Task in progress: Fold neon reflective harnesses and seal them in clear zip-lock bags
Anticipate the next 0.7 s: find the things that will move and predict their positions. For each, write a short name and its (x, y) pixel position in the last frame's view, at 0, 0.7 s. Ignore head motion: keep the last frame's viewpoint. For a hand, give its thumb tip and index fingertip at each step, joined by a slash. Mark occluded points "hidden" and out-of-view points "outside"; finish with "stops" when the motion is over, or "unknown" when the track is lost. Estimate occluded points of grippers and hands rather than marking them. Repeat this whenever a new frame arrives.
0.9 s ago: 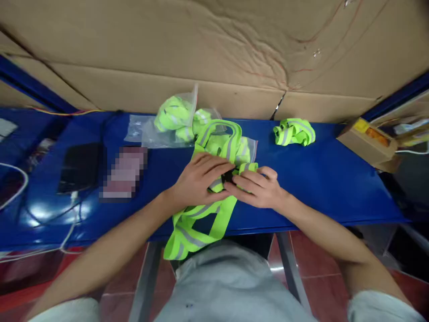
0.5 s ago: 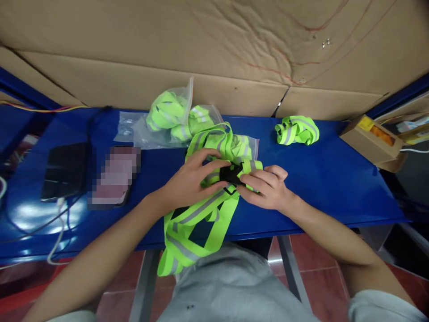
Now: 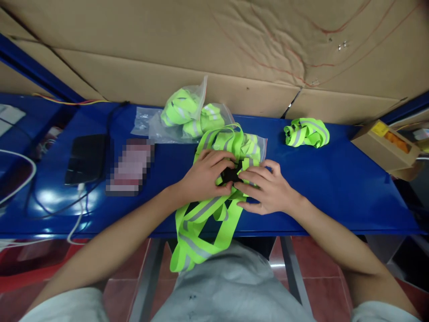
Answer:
right hand: (238, 200)/(238, 188) (244, 180)/(244, 163)

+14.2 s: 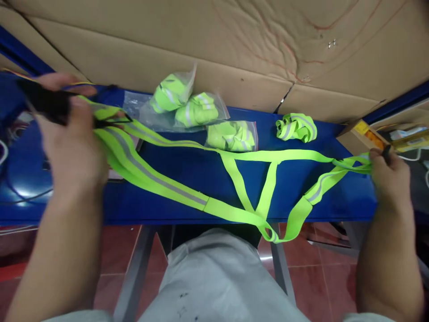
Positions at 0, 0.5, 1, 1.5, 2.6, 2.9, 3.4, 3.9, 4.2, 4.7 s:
neon reflective harness with black buckle: (231, 170) (246, 187) (242, 181) (245, 174) (238, 170) (242, 174) (241, 177) (241, 178) (239, 172) (235, 162)
left hand: (96, 111)/(84, 82) (226, 178)/(231, 168) (229, 167)/(236, 146) (238, 179)/(242, 144) (227, 151)/(231, 142) (233, 160)/(239, 153) (235, 165)/(241, 156) (241, 170)/(250, 159) (234, 157)/(238, 140) (218, 142)/(221, 126)
right hand: (368, 157)/(370, 154) (263, 179)/(256, 166) (247, 167)/(237, 149) (247, 161)/(252, 129) (265, 144)/(264, 153) (259, 146)/(256, 160) (251, 155)/(243, 160) (232, 186)/(235, 143) (242, 189)/(239, 144) (265, 169)/(260, 161)

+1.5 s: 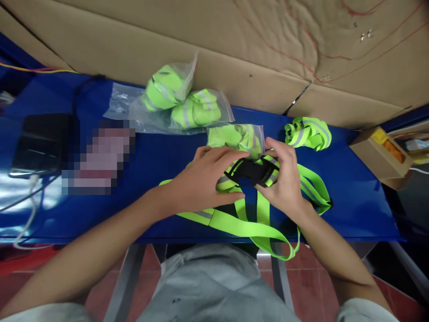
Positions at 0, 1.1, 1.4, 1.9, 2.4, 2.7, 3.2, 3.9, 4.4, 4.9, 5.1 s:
neon reflective harness with black buckle: (251, 192) (244, 189) (248, 193) (247, 195) (246, 197) (245, 191) (242, 181) (238, 191) (240, 176) (283, 178) (283, 147)
left hand: (242, 195)/(249, 155) (231, 166)/(237, 155) (238, 175)/(246, 168) (240, 180)/(247, 171) (247, 187)/(258, 174) (240, 174)/(246, 154) (222, 157)/(226, 139) (231, 168)/(242, 166) (218, 153)/(218, 158) unknown
right hand: (253, 175)/(265, 141) (278, 159)/(274, 167) (271, 162)/(265, 175) (259, 170)/(249, 174) (235, 205)/(241, 155) (247, 211)/(246, 156) (277, 189)/(270, 177) (255, 178)/(260, 147) (263, 192)/(271, 140) unknown

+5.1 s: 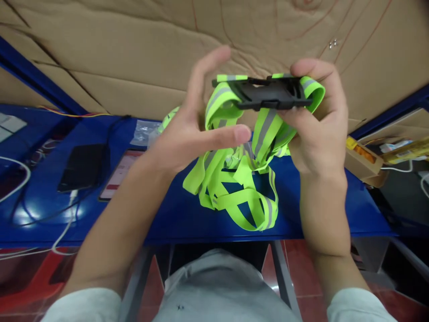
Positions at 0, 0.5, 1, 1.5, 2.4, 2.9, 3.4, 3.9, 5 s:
neon reflective harness with black buckle: (245, 148) (238, 129) (241, 126) (256, 127) (247, 142) (248, 158) (251, 147) (256, 136) (249, 138)
left hand: (255, 129)/(246, 67) (264, 75)/(251, 102) (262, 112)/(260, 86) (252, 148)/(266, 139) (259, 138)/(265, 125) (263, 158)/(263, 147) (262, 138)/(261, 134) (265, 149)/(265, 136) (260, 123)/(268, 127)
right hand: (278, 104)/(284, 71) (277, 136)/(242, 109) (261, 108)/(252, 113) (288, 102)/(285, 100) (249, 121)/(252, 90) (254, 147)/(254, 129) (258, 143)/(255, 92) (270, 128)/(277, 61) (259, 113)/(259, 112)

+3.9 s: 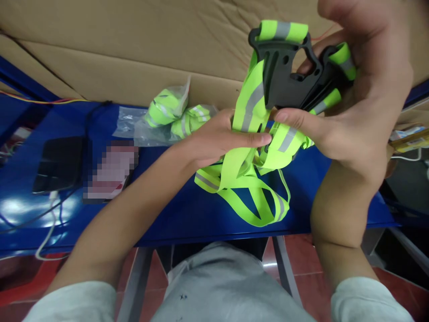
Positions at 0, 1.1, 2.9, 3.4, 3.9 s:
neon reflective harness with black buckle: (265, 125) (255, 127) (252, 114) (264, 131) (249, 133)
left hand: (275, 142)/(274, 124) (272, 107)/(280, 112) (271, 111)/(279, 98) (284, 129)/(292, 137) (268, 102)/(284, 121)
right hand: (291, 114)/outside (269, 93)/(267, 92) (333, 53)/(282, 46) (282, 99)/(265, 69) unknown

